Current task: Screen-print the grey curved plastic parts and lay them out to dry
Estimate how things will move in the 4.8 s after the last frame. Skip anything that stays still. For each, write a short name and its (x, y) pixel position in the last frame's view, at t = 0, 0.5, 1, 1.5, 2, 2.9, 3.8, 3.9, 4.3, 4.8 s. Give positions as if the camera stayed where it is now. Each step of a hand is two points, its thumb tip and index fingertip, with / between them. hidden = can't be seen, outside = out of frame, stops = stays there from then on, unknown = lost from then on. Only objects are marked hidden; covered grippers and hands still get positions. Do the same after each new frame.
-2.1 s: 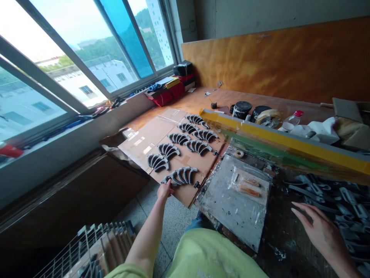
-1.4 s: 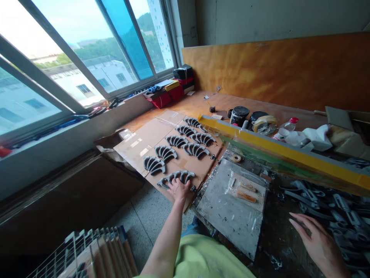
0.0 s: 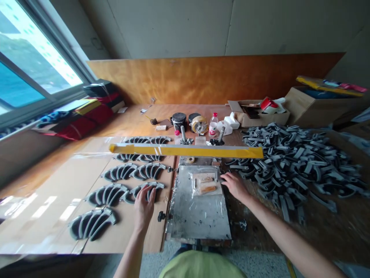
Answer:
screen-printing frame with yellow tape: (190, 152) (192, 148) (194, 190) (195, 200) (196, 199) (200, 150) (188, 147) (188, 147) (195, 147) (195, 199)
small ink squeegee: (200, 141) (200, 141) (200, 141) (195, 170) (195, 180) hidden hidden hidden hidden (198, 156)
grey curved plastic part: (225, 181) (203, 183) hidden hidden hidden (205, 182) (168, 203) (165, 205) (143, 218) (143, 218)
grey curved plastic part: hidden hidden hidden hidden hidden hidden (265, 177) (266, 176) (203, 184) hidden
left hand: (154, 190)/(152, 187) (147, 160)/(149, 156) (146, 174)/(158, 178) (167, 200)/(167, 193) (167, 200)/(167, 194) (144, 150)/(156, 154) unknown
right hand: (224, 181)/(220, 178) (202, 187)/(198, 182) (218, 171)/(217, 169) (203, 172)/(201, 172) (206, 180)/(201, 182) (213, 179)/(215, 173) (264, 178)/(259, 179) (262, 178)/(258, 178) (203, 188)/(201, 187) unknown

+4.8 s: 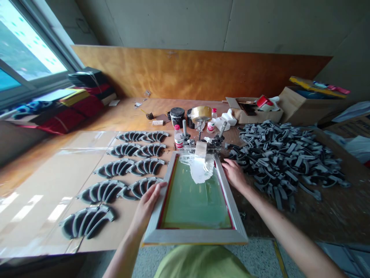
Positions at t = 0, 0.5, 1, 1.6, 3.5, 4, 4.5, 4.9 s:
screen-printing frame with yellow tape: (195, 193) (196, 194) (195, 193) (197, 184) (195, 140) (196, 190) (195, 193) (195, 193)
small ink squeegee: (201, 150) (200, 168) (201, 175) (202, 147) (202, 147) (202, 147) (199, 166) (203, 171)
left hand: (161, 186)/(164, 181) (169, 194)/(167, 189) (168, 194)/(168, 191) (149, 165)/(163, 165) (157, 154)/(161, 159) (155, 180)/(162, 178) (169, 196)/(167, 190) (169, 196)/(168, 192)

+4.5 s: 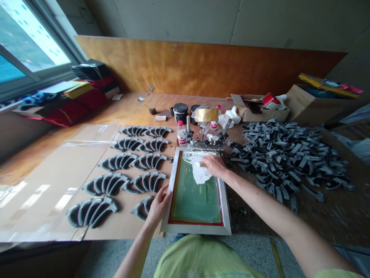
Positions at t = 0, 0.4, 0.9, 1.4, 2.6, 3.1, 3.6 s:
screen-printing frame with yellow tape: (197, 189) (196, 189) (197, 190) (204, 138) (197, 139) (200, 138) (197, 184)
small ink squeegee: (202, 163) (206, 169) (204, 149) hidden hidden hidden (207, 142)
grey curved plastic part: hidden hidden hidden hidden (225, 165) (206, 174) hidden
left hand: (171, 191)/(169, 185) (171, 191)/(170, 187) (167, 187)/(166, 180) (153, 141)/(164, 141) unknown
right hand: (207, 165)/(204, 166) (212, 171)/(207, 174) (205, 154)/(201, 142) (213, 172)/(214, 167) (227, 166)/(226, 163) (210, 176)/(205, 175) (227, 163)/(225, 160)

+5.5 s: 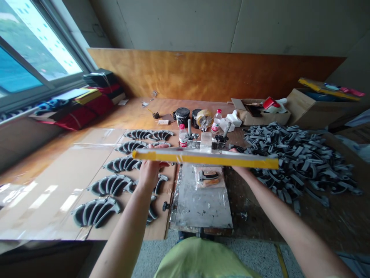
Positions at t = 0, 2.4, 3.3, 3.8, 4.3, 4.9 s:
screen-printing frame with yellow tape: hidden (198, 190) (197, 192) (197, 193) (205, 150) (215, 139)
small ink squeegee: (206, 141) (206, 141) (209, 173) (203, 158) (207, 138) hidden
grey curved plastic part: hidden hidden hidden hidden (208, 175) (198, 191)
right hand: (226, 155)/(225, 153) (227, 160)/(224, 155) (211, 175)/(209, 178) (205, 164)/(199, 155) unknown

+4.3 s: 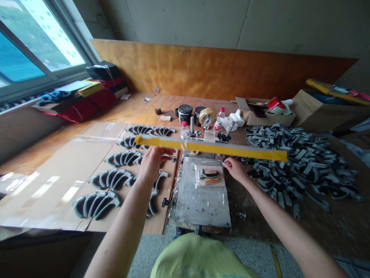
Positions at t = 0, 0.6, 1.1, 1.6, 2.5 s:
screen-printing frame with yellow tape: (208, 148) (218, 138) stops
grey curved plastic part: (209, 174) (198, 190) (114, 232) (116, 227) (118, 223)
left hand: (159, 139)/(168, 145) (195, 186)/(200, 193) (117, 227)/(126, 233) (121, 222)/(123, 231) (130, 214)/(127, 222)

